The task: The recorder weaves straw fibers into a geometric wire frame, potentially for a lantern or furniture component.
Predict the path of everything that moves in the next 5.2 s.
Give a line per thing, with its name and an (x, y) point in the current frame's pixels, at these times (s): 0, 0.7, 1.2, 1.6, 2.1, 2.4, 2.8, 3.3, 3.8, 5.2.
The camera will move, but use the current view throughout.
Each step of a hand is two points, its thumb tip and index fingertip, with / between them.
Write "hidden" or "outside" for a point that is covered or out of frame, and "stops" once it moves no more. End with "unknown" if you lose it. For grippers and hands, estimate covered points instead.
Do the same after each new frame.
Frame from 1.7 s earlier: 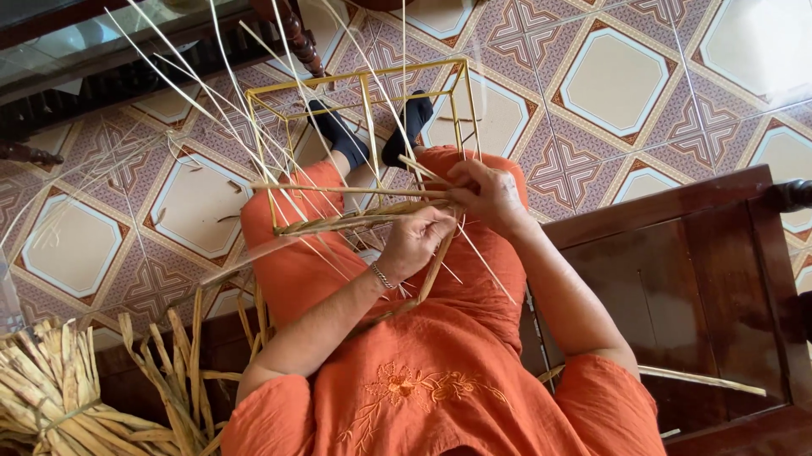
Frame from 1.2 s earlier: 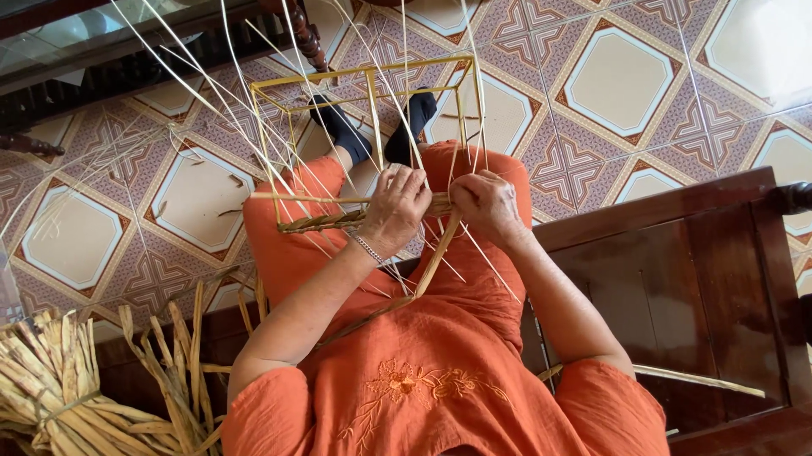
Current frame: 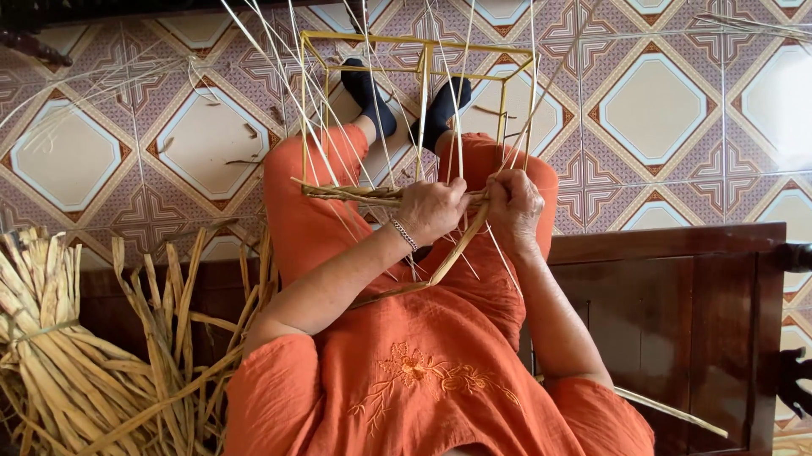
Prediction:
long flat straw strand: hidden (179, 283) (317, 193) (319, 184) (323, 185) (320, 191) (315, 196) (312, 222) (311, 226) (303, 189)
bent tapering straw strand: (434, 281) (425, 281) (427, 279) (432, 273) (431, 271) (426, 271) (381, 208) (421, 236) (329, 199) (317, 172)
left hand: (467, 197)/(454, 198) (214, 299)/(184, 294) (333, 193)/(330, 175) (472, 194)/(460, 182) (486, 187)/(481, 179) (479, 198)/(482, 189) (448, 179)/(450, 178) (470, 167)/(451, 166) (468, 193)/(469, 178) (401, 185)/(397, 180)
right hand: (493, 177)/(499, 180) (483, 187)/(488, 184) (489, 190)/(492, 183) (492, 197)/(500, 190) (494, 196)/(500, 190) (491, 179)/(496, 176) (476, 181)/(473, 171) (484, 185)/(483, 178) (475, 182)/(476, 178) (459, 193)/(458, 173)

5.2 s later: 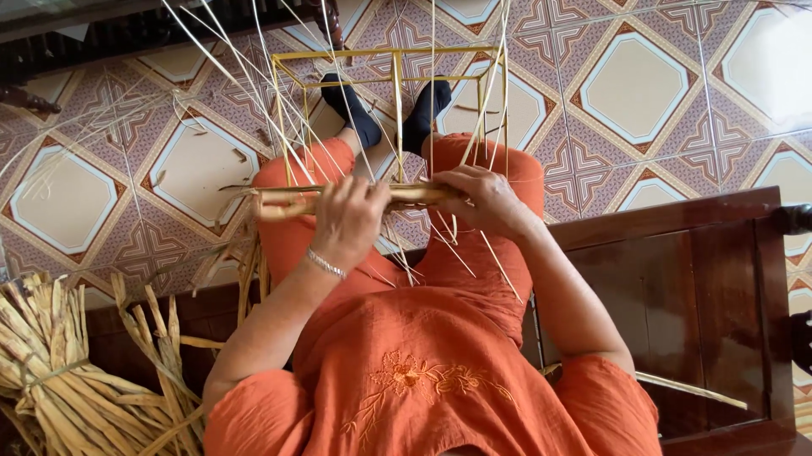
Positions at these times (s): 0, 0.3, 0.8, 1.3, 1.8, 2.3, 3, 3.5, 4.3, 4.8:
long flat straw strand: (285, 210) (293, 181) (294, 221) (293, 259) (297, 245) (298, 217) (296, 225) (290, 275) (278, 258) (258, 243)
bent tapering straw strand: (298, 193) (338, 153) (338, 88) (304, 179) (402, 229) (282, 272) (316, 108) (312, 145) (273, 270) (365, 216)
left hand: (384, 196)/(380, 192) (418, 189)/(420, 183) (415, 167)/(422, 177) (409, 193)/(406, 150) (395, 215)/(386, 209) (403, 248)/(376, 222) (404, 168)/(395, 173) (408, 203)/(406, 206) (386, 213)/(382, 214) (351, 217)/(335, 216)
right hand: (441, 199)/(438, 180) (446, 190)/(445, 181) (450, 184)/(447, 182) (439, 195)/(438, 190) (432, 177)/(443, 168) (427, 190)/(420, 179) (431, 190)/(432, 183) (423, 187)/(424, 175) (421, 177)/(432, 183) (413, 189)/(413, 182)

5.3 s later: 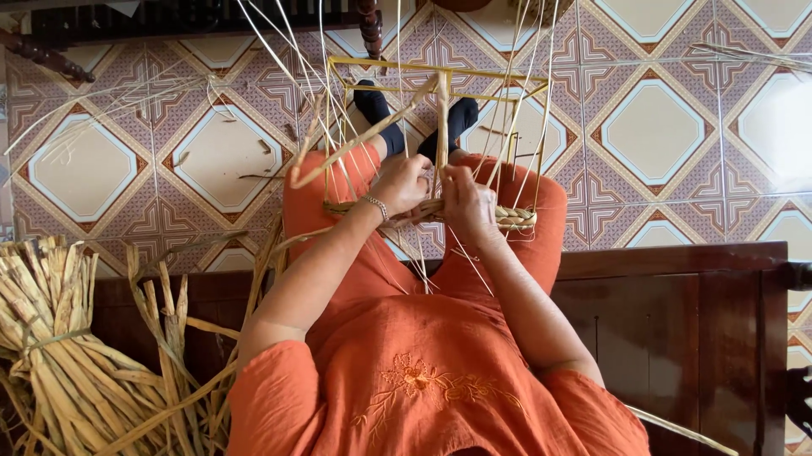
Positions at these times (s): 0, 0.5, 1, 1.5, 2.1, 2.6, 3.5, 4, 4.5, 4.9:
long flat straw strand: (298, 238) (303, 246) (391, 234) (351, 260) (309, 257) (325, 155) (299, 221) (300, 244) (357, 260) (335, 278)
bent tapering straw strand: (393, 117) (486, 106) (477, 98) (384, 148) (308, 205) (337, 139) (365, 101) (308, 184) (305, 223) (341, 183)
thin pale binding strip: hidden hidden hidden hidden hidden hidden hidden hidden (455, 56) outside
left hand: (424, 177)/(430, 158) (422, 180)/(415, 177) (385, 207)/(388, 230) (313, 210)/(319, 209) (237, 196)/(248, 202) (418, 250)/(418, 241) (410, 167)/(405, 163) (426, 202)/(420, 199) (398, 203)/(394, 203) (438, 5)/outside
right hand: (446, 180)/(450, 179) (444, 189)/(444, 170) (430, 188)/(439, 173) (445, 176)/(470, 146) (426, 213)/(417, 199) (441, 197)/(439, 184) (436, 204)/(434, 194) (421, 199)/(426, 199) (421, 193)/(427, 193) (416, 204)/(414, 198)

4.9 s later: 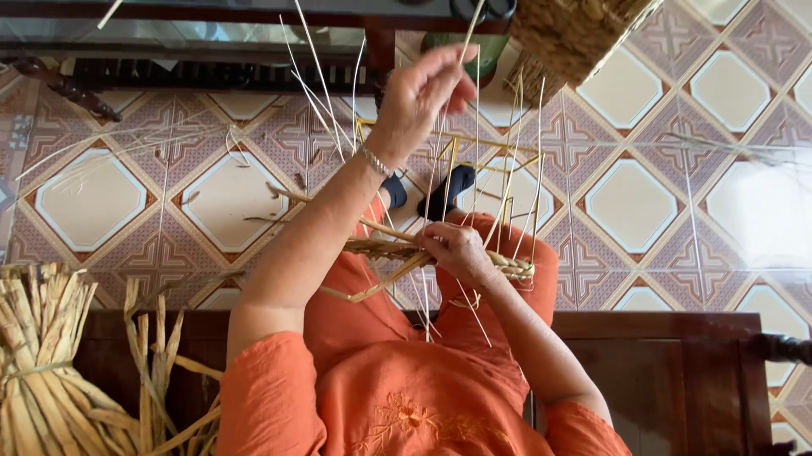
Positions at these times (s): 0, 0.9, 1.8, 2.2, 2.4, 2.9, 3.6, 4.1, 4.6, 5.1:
thin pale binding strip: (464, 53) (516, 11) (523, 24) (519, 27) (522, 32) (528, 35) (530, 46) (520, 39) (358, 115) (303, 171)
left hand: (460, 77)/(473, 50) (513, 25)/(515, 0) (521, 35)/(513, 22) (519, 36)/(513, 11) (519, 45)/(513, 21) (523, 49)/(523, 21) (524, 56)/(521, 34) (507, 38)/(495, 32) (295, 95)/(307, 95) (217, 150)/(223, 151)
right hand: (424, 241)/(422, 235) (532, 12)/(530, 11) (533, 13)/(528, 27) (536, 17)/(529, 32) (535, 20)/(535, 40) (546, 26)/(534, 41) (541, 32)/(532, 46) (545, 27)/(536, 35) (647, 88)/(635, 108) (659, 167)/(655, 175)

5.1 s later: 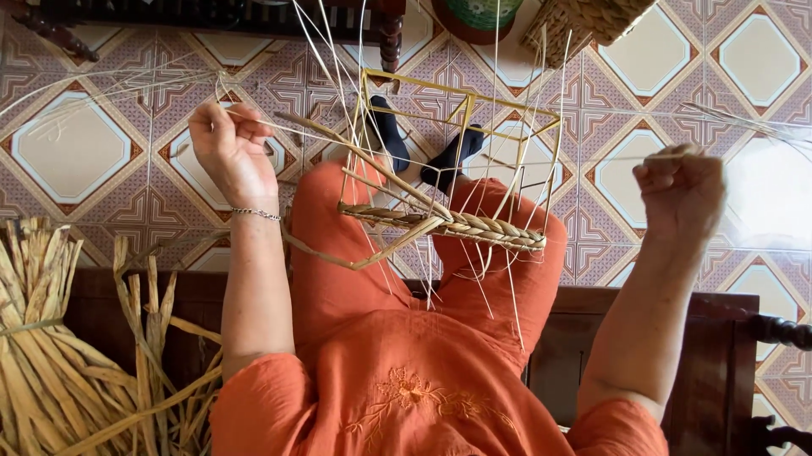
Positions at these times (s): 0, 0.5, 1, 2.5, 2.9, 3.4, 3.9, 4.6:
yellow wire frame with woven straw: (457, 162) (457, 162) (457, 162) (454, 155) (451, 154) (444, 145) (446, 149) (450, 153)
black scissors: outside outside outside outside outside outside outside (473, 282)
thin pale binding strip: (311, 134) (324, 97) (421, 173) (410, 195) (308, 187) (304, 193) (277, 200) (291, 193)
left hand: (213, 104)/(219, 105) (218, 72)/(225, 61) (425, 149)/(413, 148) (413, 206)/(405, 209) (409, 206)/(408, 213) (402, 211)/(402, 211) (403, 215)/(406, 211) (395, 208)/(394, 209)
right hand: (693, 153)/(688, 162) (558, 162)/(561, 141) (434, 184)/(433, 178) (478, 154)/(476, 150) (493, 51)/(468, 64) outside outside (511, 292)/(482, 306)

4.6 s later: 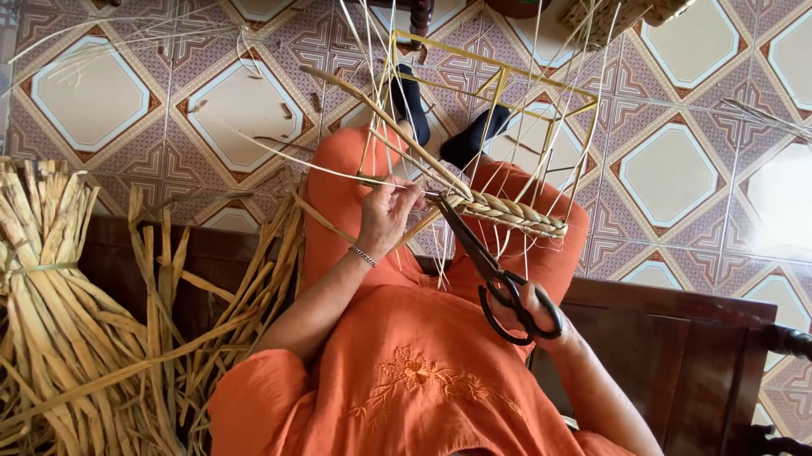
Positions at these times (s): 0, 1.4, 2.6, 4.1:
black scissors: (492, 274) (476, 265) (634, 259) (610, 343)
long flat straw strand: (332, 228) (332, 228) (332, 228) (334, 208)
bent tapering straw strand: (391, 123) (391, 123) (391, 123) (430, 220)
thin pale binding strip: (311, 165) (313, 173) (511, 257) (635, 330)
left hand: (417, 190)/(415, 190) (413, 197)/(413, 197) (496, 270)/(507, 253) (416, 209)/(416, 205)
right hand: (532, 288)/(498, 298) (494, 270)/(450, 274) (592, 278)/(619, 262) (461, 176)/(471, 176)

